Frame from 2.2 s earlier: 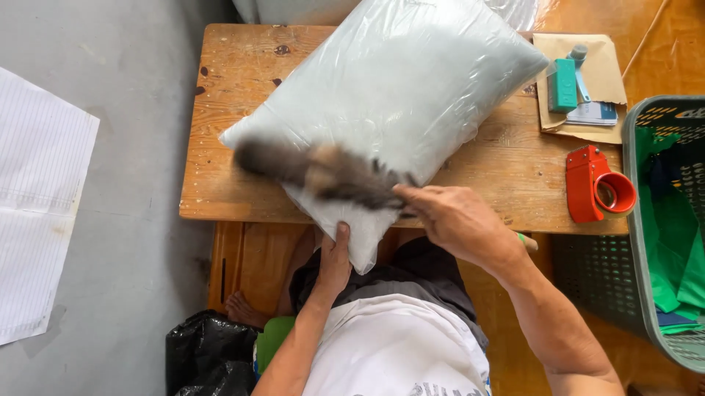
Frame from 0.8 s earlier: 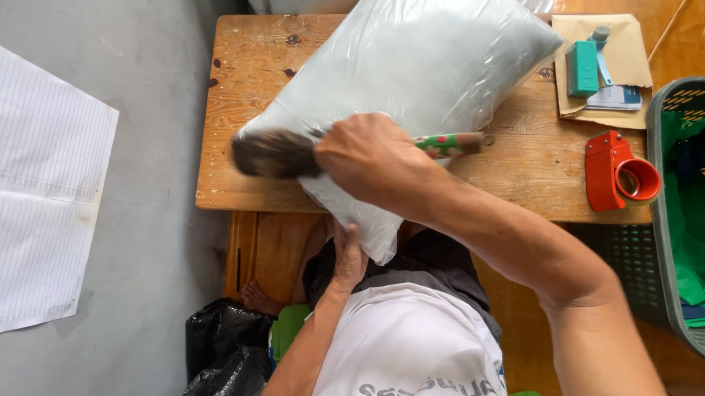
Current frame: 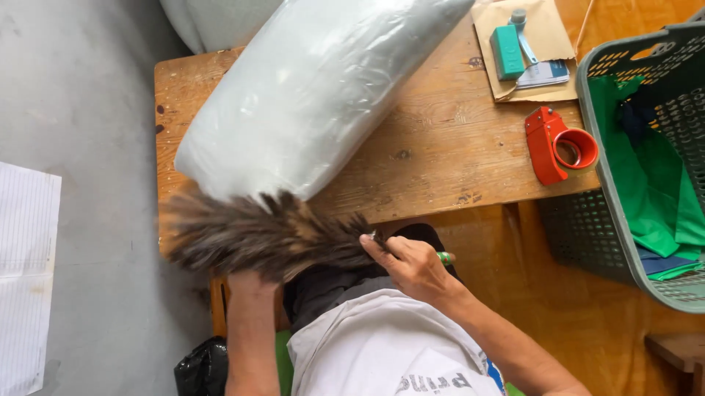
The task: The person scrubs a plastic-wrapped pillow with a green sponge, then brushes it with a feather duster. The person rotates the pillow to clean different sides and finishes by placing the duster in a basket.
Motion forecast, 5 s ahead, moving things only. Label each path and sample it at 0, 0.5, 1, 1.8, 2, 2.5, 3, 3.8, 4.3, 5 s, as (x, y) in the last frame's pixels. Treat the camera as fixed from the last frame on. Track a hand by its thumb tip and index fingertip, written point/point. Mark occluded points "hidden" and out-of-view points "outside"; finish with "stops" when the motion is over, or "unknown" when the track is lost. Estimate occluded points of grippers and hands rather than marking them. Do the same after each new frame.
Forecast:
plastic-wrapped white pillow: (308, 97) (285, 135) (296, 136) (307, 125) (296, 133) (300, 137) (304, 130) (308, 131) (282, 143) (230, 134)
brown feather duster: (308, 239) (372, 111) (460, 83) (308, 195) (400, 41) (288, 106) outside (470, 189) (475, 183) (454, 18)
left hand: (252, 207)/(267, 208) (199, 224)/(237, 226) (258, 235)/(183, 234) (339, 223)/(264, 214) (343, 229)/(268, 224) (343, 233)/(275, 229) (345, 230)/(274, 227) (277, 268)/(262, 253) (134, 272)/(125, 261) (160, 287)/(109, 236)
right hand: (387, 253)/(368, 239) (426, 186)/(417, 161) (474, 157)/(468, 123) (371, 192)/(363, 191) (424, 84)/(414, 48) (318, 122)/(325, 121) (450, 36)/outside (465, 231)/(479, 205) (458, 237)/(475, 215) (434, 37)/(439, 26)

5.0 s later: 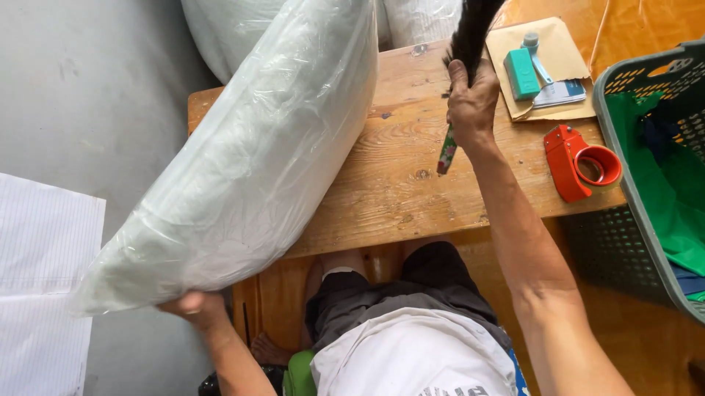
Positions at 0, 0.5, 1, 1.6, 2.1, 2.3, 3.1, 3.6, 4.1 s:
plastic-wrapped white pillow: (259, 160) (275, 159) (328, 125) (327, 124) (324, 133) (319, 133) (291, 123) (287, 159) (300, 150)
brown feather duster: (468, 46) (407, 55) (313, 142) (331, 160) (345, 208) (458, 105) (470, 90) (431, 113) (424, 46)
left hand: (195, 305)/(149, 256) (245, 256)/(209, 245) (283, 211)/(277, 212) (283, 215)/(271, 213) (275, 201)/(272, 208) (255, 195)/(272, 213) (187, 184)/(215, 203) (201, 209)/(219, 231) (204, 216)/(223, 234)
right hand: (449, 64)/(454, 54) (398, 72)/(396, 88) (382, 169)/(355, 145) (391, 164)/(369, 151) (408, 202)/(384, 191) (454, 161)/(454, 130) (463, 138)/(462, 113) (439, 132)/(440, 104) (426, 77)/(433, 43)

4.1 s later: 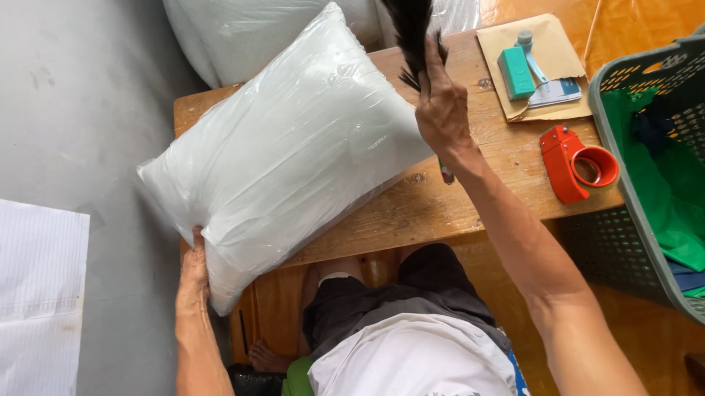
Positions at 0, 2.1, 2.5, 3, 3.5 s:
plastic-wrapped white pillow: (292, 154) (302, 137) (297, 137) (296, 128) (297, 126)
brown feather duster: (419, 46) (377, 312) (520, 236) (693, 219) (701, 241)
left hand: (194, 226)/(216, 242) (288, 251)/(268, 254) (250, 275)/(273, 230) (279, 250)/(283, 224) (267, 236)/(268, 223)
right hand: (421, 78)/(427, 43) (417, 297)/(392, 287) (520, 297)/(524, 308) (681, 260)/outside (680, 270)/(693, 270)

